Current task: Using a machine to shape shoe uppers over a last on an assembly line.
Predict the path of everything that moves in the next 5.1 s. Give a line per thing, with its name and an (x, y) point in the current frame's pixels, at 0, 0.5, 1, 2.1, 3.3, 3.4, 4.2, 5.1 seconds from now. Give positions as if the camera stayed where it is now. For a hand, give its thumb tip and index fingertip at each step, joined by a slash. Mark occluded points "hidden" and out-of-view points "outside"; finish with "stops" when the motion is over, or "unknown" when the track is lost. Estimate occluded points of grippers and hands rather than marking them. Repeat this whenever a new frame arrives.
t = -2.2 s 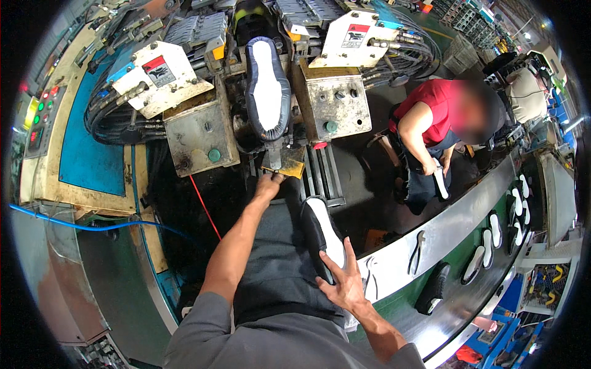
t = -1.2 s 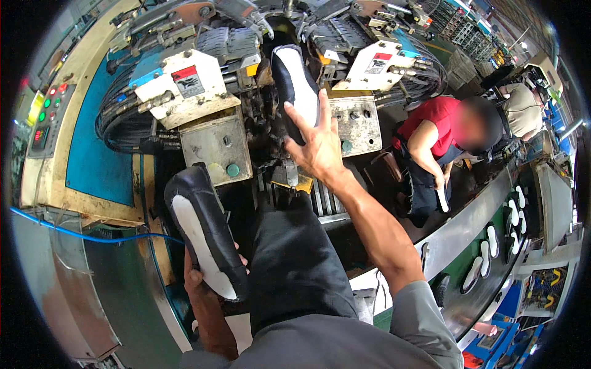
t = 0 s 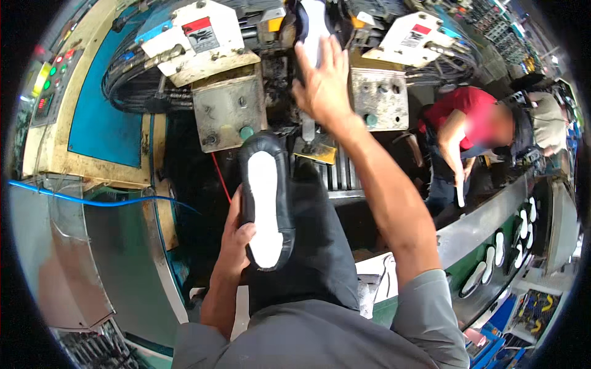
black shoe upper on last with white insole: (266, 201) (285, 167) (269, 196) (130, 240) stops
black shoe upper on last with white insole: (314, 32) hidden hidden hidden (325, 132) stops
black shoe upper on last with white insole: (441, 293) (441, 293) (441, 293) (441, 293) (427, 292) (420, 293) (334, 270) (341, 273)
left hand: (251, 229)/(247, 187) (281, 205)/(259, 159) (272, 217)/(249, 177) (170, 207)/(165, 193) (396, 263)/(395, 264) (399, 263)/(399, 268) unknown
right hand: (297, 82)/(299, 43) (290, 50)/(301, 14) (266, 179)/(273, 164) (377, 256)/(378, 248) (404, 306)/(434, 295) (404, 305)/(432, 294) (347, 270)/(348, 257) (351, 279)/(346, 267)

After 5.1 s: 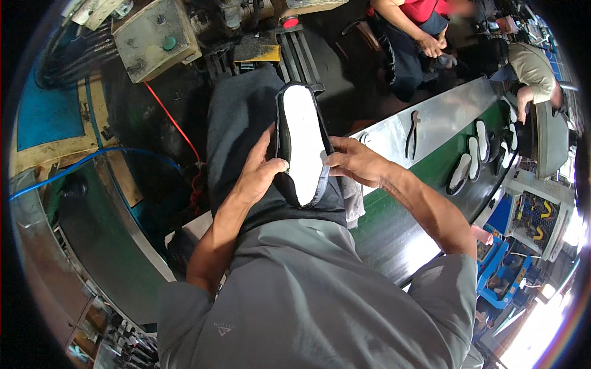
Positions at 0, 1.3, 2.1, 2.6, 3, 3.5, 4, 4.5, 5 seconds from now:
black shoe upper on last with white insole: (302, 145) (298, 148) (295, 150) (290, 147) (292, 151) (302, 151) (302, 148) (301, 133) (292, 134)
left hand: (283, 166)/(282, 125) (271, 95)/(273, 85) (284, 106)/(281, 87) (276, 115)/(280, 92) (282, 114)/(285, 92) (285, 119)/(283, 102) (293, 169)/(275, 137) (289, 150)/(276, 121) (261, 89)/(260, 87)
right hand: (320, 157)/(313, 148) (315, 104)/(310, 92) (284, 129)/(296, 97) (304, 126)/(302, 89) (279, 136)/(286, 87) (291, 131)/(295, 90) (315, 164)/(320, 141) (305, 195)/(296, 156) (303, 194)/(286, 166)

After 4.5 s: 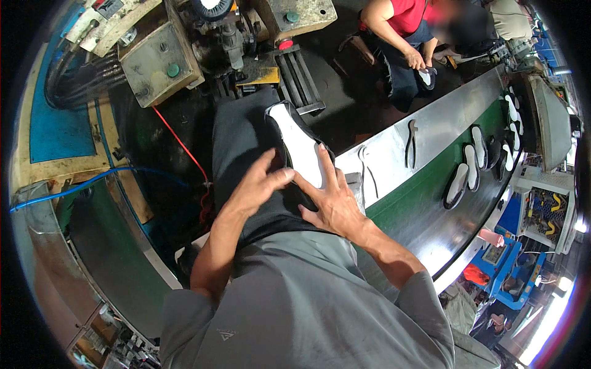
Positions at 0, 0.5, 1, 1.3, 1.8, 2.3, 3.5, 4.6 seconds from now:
black shoe upper on last with white insole: (211, 8) (211, 8) (211, 8) (211, 8) outside (117, 22) (181, 87) (153, 23)
black shoe upper on last with white insole: (298, 150) (291, 152) (294, 152) (291, 151) (317, 69) outside outside hidden
left hand: (287, 167)/(275, 141) (260, 111)/(259, 109) (280, 126)/(283, 117) (284, 128)/(285, 126) outside (114, 100)/(158, 67) (178, 134)/(200, 121) (202, 97)/(201, 74)
right hand: (306, 209)/(294, 173) (303, 208)/(285, 182) (311, 208)/(286, 184) (310, 208)/(284, 182) (322, 139)/(316, 95) (217, 4)/outside outside (232, 83)/(234, 76)

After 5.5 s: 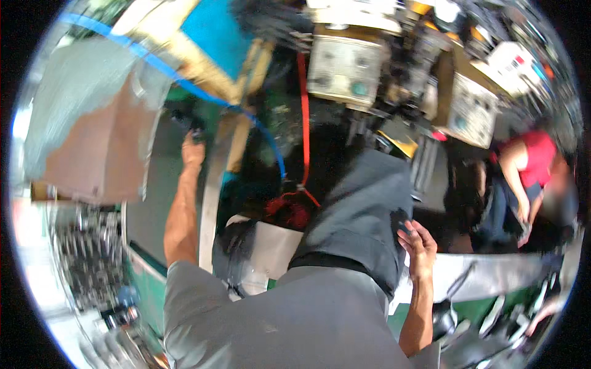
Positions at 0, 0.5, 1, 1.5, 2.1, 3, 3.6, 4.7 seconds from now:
black shoe upper on last with white insole: (187, 125) hidden hidden hidden (229, 118) (229, 118) hidden hidden
black shoe upper on last with white insole: (447, 13) (447, 13) (447, 13) (447, 13) (447, 13) (447, 13) (447, 13) (433, 47)
black shoe upper on last with white insole: (444, 318) (444, 318) (437, 316) (467, 293) (393, 226) (398, 233) (408, 214) (483, 88)
left hand: (200, 141)/(190, 129) (363, 169)/(366, 160) (387, 182)/(389, 173) (462, 248)/(461, 236) (397, 194)/(404, 175) (405, 189)/(411, 182) (401, 171)/(403, 166) (404, 48)/(416, 43)
right hand: (415, 230)/(412, 222) (410, 352)/(412, 355) (448, 324)/(437, 323) (447, 312)/(454, 310) (379, 233)/(406, 217) (416, 213)/(415, 197) (382, 260)/(387, 236) (459, 148)/(470, 114)

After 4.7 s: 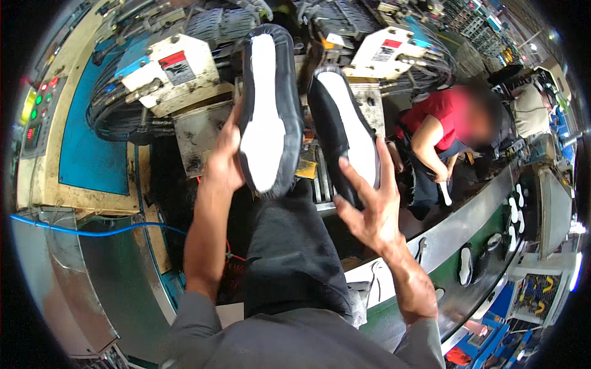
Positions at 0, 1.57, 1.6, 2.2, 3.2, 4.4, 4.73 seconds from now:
black shoe upper on last with white insole: (269, 113) (200, 271) (202, 269) (238, 216) (264, 241) hidden hidden
black shoe upper on last with white insole: (345, 137) (289, 83) (290, 85) (281, 45) hidden hidden hidden
left hand: (236, 128)/(258, 96) (195, 291)/(210, 251) (196, 291)/(209, 250) (232, 251)/(224, 210) (256, 251)/(245, 212) (176, 234)/(175, 224) (243, 230)/(245, 219)
right hand: (341, 199)/(341, 162) (277, 136)/(279, 98) (274, 138)/(276, 98) (264, 75)/(269, 39) (287, 227)/(273, 214) (387, 273)/(388, 267) (398, 333)/(409, 336)

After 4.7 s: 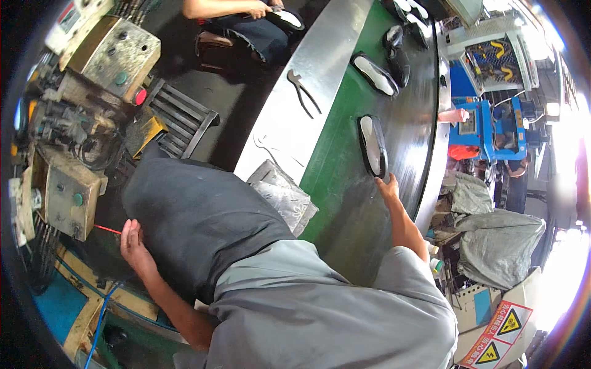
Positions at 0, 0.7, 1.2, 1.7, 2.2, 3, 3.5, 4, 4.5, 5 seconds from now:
black shoe upper on last with white insole: (373, 146) (317, 132) (165, 213) (156, 246) (152, 247) (160, 235) (173, 224) (168, 212) (163, 213) (132, 172)
left hand: (132, 231)/(128, 221) (273, 161)/(253, 128) (169, 218)/(161, 202) (143, 213)/(136, 194) (151, 209)/(142, 190) (157, 198)/(149, 178) (168, 197)/(160, 183) (197, 227)/(185, 203) (143, 181)/(144, 179) (51, 170)/(56, 158)
right hand: (375, 177)/(391, 170) (323, 138)/(317, 132) (201, 184)/(201, 191) (174, 190)/(182, 189) (164, 223)/(151, 182) (166, 208)/(149, 172) (169, 199)/(165, 167) (227, 242)/(189, 219) (225, 235)/(194, 225) (198, 210)/(173, 189)

